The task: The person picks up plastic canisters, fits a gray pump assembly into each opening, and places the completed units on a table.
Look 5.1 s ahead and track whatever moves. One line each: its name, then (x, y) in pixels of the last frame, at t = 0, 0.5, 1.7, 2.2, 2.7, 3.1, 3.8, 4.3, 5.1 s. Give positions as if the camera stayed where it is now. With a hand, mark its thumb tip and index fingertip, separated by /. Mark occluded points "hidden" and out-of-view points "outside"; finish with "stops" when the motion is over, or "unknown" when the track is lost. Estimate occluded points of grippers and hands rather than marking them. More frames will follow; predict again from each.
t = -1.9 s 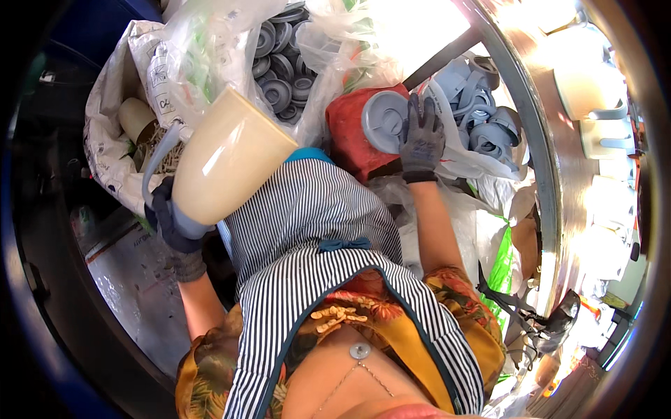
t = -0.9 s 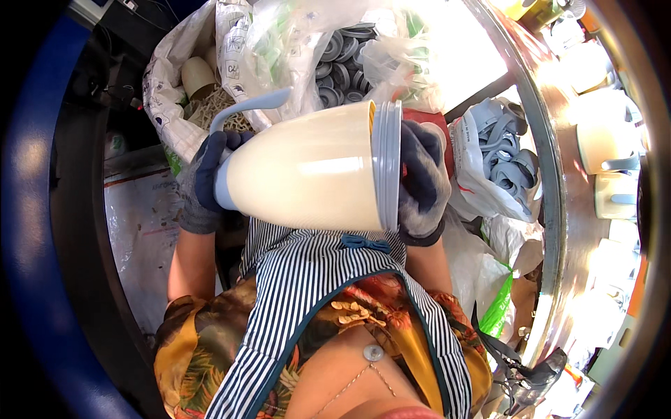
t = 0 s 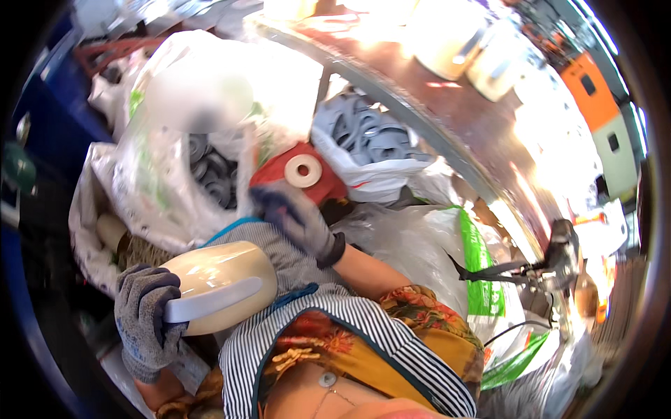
cream jug with gray handle: (215, 285) (504, 106) hidden hidden hidden hidden hidden hidden hidden
gray spout top with handle: hidden hidden hidden (248, 238) (183, 246) (185, 200) (253, 136) (273, 146) (273, 146)
cream plastic jug body: hidden hidden hidden hidden (82, 343) (82, 343) (129, 323) (146, 253) (204, 274)
left hand: (199, 315)/(176, 287) (212, 275)/(193, 220) (192, 262)/(194, 239) (249, 262)/(220, 208) (149, 248)/(169, 241) (115, 335)/(106, 354) (158, 320)/(134, 318) (186, 232)/(169, 200) (214, 303)/(208, 278)
right hand: (262, 234)/(257, 211) (520, 108)/(522, 119) (372, 306)/(384, 286) (309, 210)/(297, 199) (206, 224)/(207, 230) (187, 182)/(189, 186) (277, 144)/(272, 131) (208, 264)/(192, 199) (247, 299)/(206, 235)

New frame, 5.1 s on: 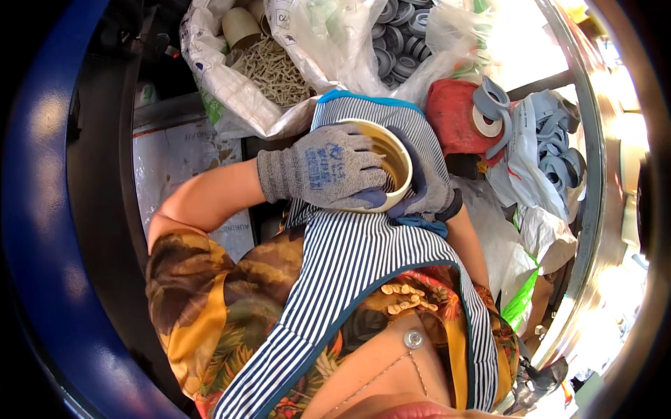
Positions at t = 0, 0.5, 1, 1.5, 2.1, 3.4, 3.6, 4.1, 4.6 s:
gray spout top with handle: (491, 102) (491, 102) (494, 105) (410, 94) (401, 107) (504, 99) (491, 92) (466, 71) (256, 119)
cream plastic jug body: (372, 168) (362, 148) (382, 156) (373, 164) (372, 170) (476, 128) (462, 109) (465, 107) outside
small wooden block: hidden hidden hidden hidden hidden (637, 227) (591, 186) (486, 134) hidden
left hand: (368, 206)/(378, 176) (301, 60)/(309, 46) (387, 116)/(399, 97) (371, 82)/(394, 103) (377, 117)/(394, 90) (487, 124)/(491, 67) (470, 58)/(478, 57) (463, 77)/(459, 53) (256, 95)/(251, 79)
right hand: (392, 219)/(390, 127) (397, 193)/(384, 104) (498, 118)/(515, 104) (450, 101)/(440, 93) (435, 109)/(431, 90) (585, 166)/(599, 154) (510, 86)/(520, 65) (485, 142)/(497, 128) (386, 56)/(395, 49)

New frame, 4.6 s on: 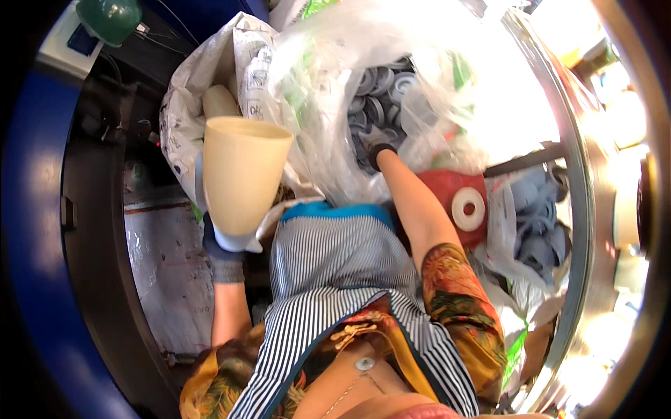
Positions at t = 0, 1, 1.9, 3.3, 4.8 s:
gray spout top with handle: (233, 240) (248, 253) (245, 297) hidden hidden
cream plastic jug body: (243, 176) (302, 200) (327, 295) hidden hidden
round gray base cap: hidden (456, 192) (405, 294) hidden hidden
left hand: (229, 218)/(222, 198) (228, 224)/(244, 212) (237, 239)/(263, 240) (350, 279)/(364, 237) (392, 277)/(400, 270)
right hand: (355, 136)/(364, 125) (442, 212)/(454, 191) (390, 309)/(391, 278) unknown

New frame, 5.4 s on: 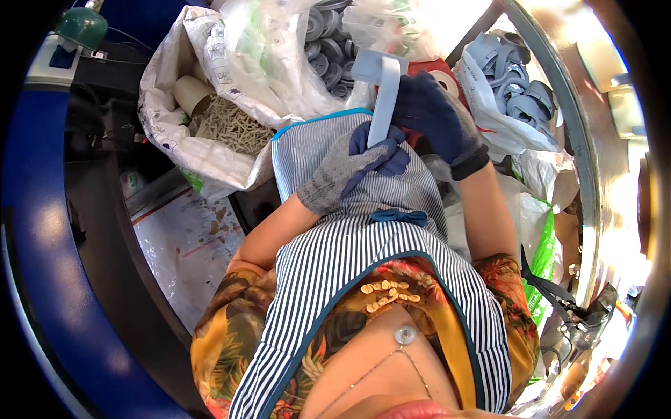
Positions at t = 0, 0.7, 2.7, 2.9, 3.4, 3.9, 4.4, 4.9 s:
gray spout top with handle: (380, 69) (432, 71) (418, 77) stops
cream plastic jug body: hidden hidden hidden hidden (190, 195) (221, 182) (317, 117) (314, 125)
left hand: (389, 148)/(395, 140) (313, 163)/(310, 140) (199, 248)/(199, 269) (179, 250)/(180, 277) (190, 208)/(182, 210) (213, 219)/(204, 207) (336, 152)/(330, 125) (348, 159)/(338, 142)
right hand: (419, 80)/(394, 80) (451, 101)/(456, 96) (310, 107)/(306, 98) (313, 105)/(307, 98) (318, 106)/(312, 100) (269, 198)/(246, 117) (322, 162)/(338, 98) (329, 159)/(344, 102)

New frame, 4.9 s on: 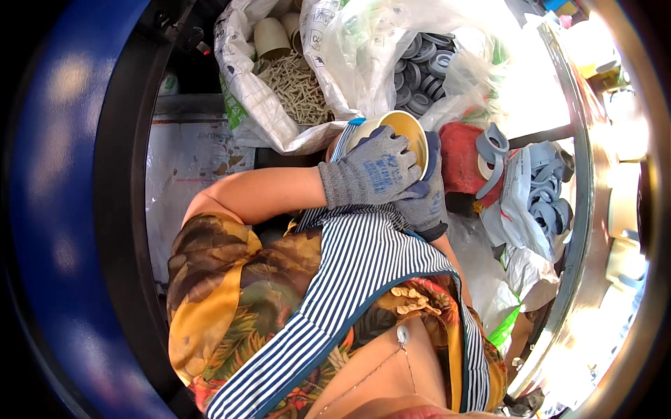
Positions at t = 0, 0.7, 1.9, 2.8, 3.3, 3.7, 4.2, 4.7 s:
gray spout top with handle: (492, 146) (492, 146) (418, 132) (387, 135) (502, 139) (502, 139) (471, 118) (247, 127)
cream plastic jug body: (392, 145) (383, 174) (386, 192) (383, 190) (475, 161) (474, 153) (466, 149) (316, 74)
small wooden block: hidden hidden hidden hidden (546, 201) (516, 187) (483, 174) hidden
left hand: (411, 192)/(407, 171) (381, 119)/(402, 119) (393, 118)/(412, 125) (363, 151)/(376, 130) (488, 166)/(507, 117) (491, 128)/(500, 107) (472, 130)/(473, 109) (223, 101)/(222, 93)
right hand: (387, 181)/(430, 140) (424, 179)/(443, 122) (456, 139)/(447, 136) (472, 155)/(492, 148) (543, 213)/(553, 208) (543, 141)/(551, 135) (481, 183)/(491, 172) (396, 107)/(398, 102)

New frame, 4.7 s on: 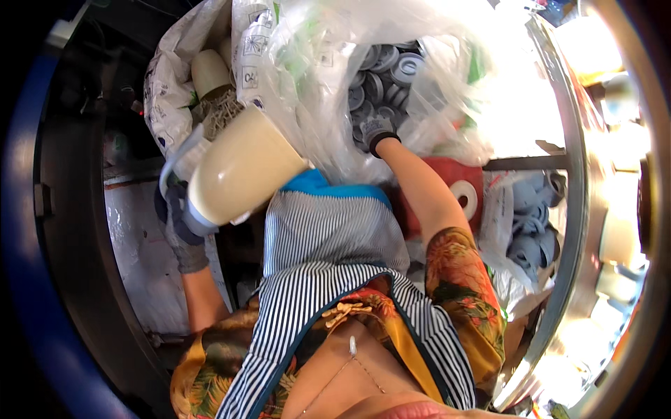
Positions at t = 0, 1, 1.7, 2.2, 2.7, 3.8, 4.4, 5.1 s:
gray spout top with handle: (197, 220) (234, 235) (238, 272) (252, 338) (308, 350) hidden hidden hidden
cream plastic jug body: (244, 168) (321, 230) (320, 308) (341, 339) (360, 309) (611, 289) stops
round gray base cap: hidden (462, 186) (449, 199) (424, 309) hidden hidden hidden hidden
clear plastic bag of gray caps: (372, 84) (372, 84) (372, 84) (372, 84) (372, 84) (361, 80) (377, 72) (348, 89)
left hand: (170, 193)/(168, 180) (206, 196)/(214, 188) (216, 214)/(221, 192) (253, 216)/(273, 197) (311, 364)/(339, 353) (337, 126)/(343, 119) (312, 147)/(325, 131) (320, 155)/(324, 149)
right hand: (364, 133)/(365, 125) (468, 198)/(480, 180) (455, 209)/(460, 168) (409, 322)/(427, 288) (406, 232)/(400, 216) (427, 182)/(432, 154) (401, 144)/(397, 129) (384, 179)/(375, 155)

